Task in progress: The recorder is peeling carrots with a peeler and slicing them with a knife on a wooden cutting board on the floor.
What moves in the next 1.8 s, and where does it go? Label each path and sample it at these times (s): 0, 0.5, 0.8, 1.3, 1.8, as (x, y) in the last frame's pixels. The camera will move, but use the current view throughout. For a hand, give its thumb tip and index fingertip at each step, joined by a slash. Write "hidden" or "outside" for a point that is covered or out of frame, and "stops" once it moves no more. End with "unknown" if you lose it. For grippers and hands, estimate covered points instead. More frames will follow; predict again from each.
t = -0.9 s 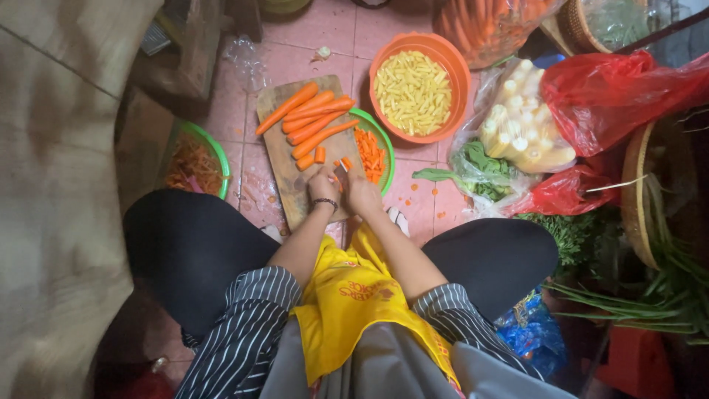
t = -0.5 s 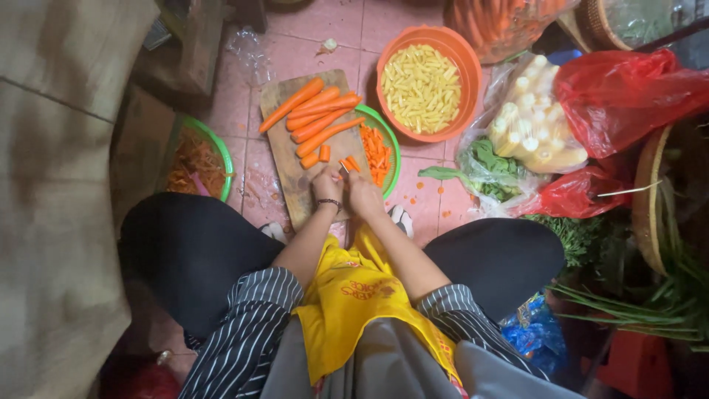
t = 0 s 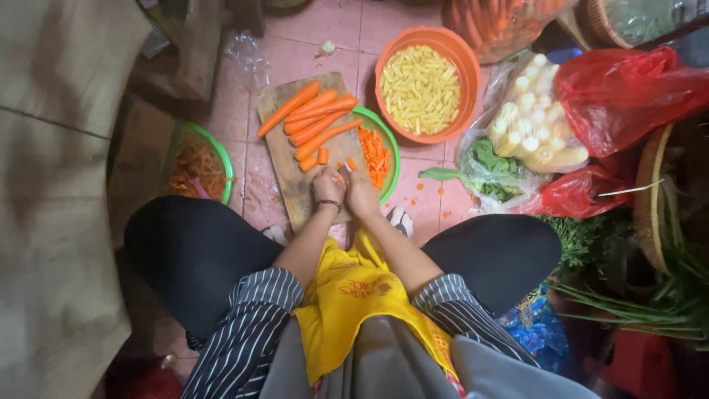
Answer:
left hand: (338, 179)/(335, 175) (336, 172)/(335, 173) (333, 169)/(335, 170) (319, 153)/(319, 150) (281, 161)/(268, 150)

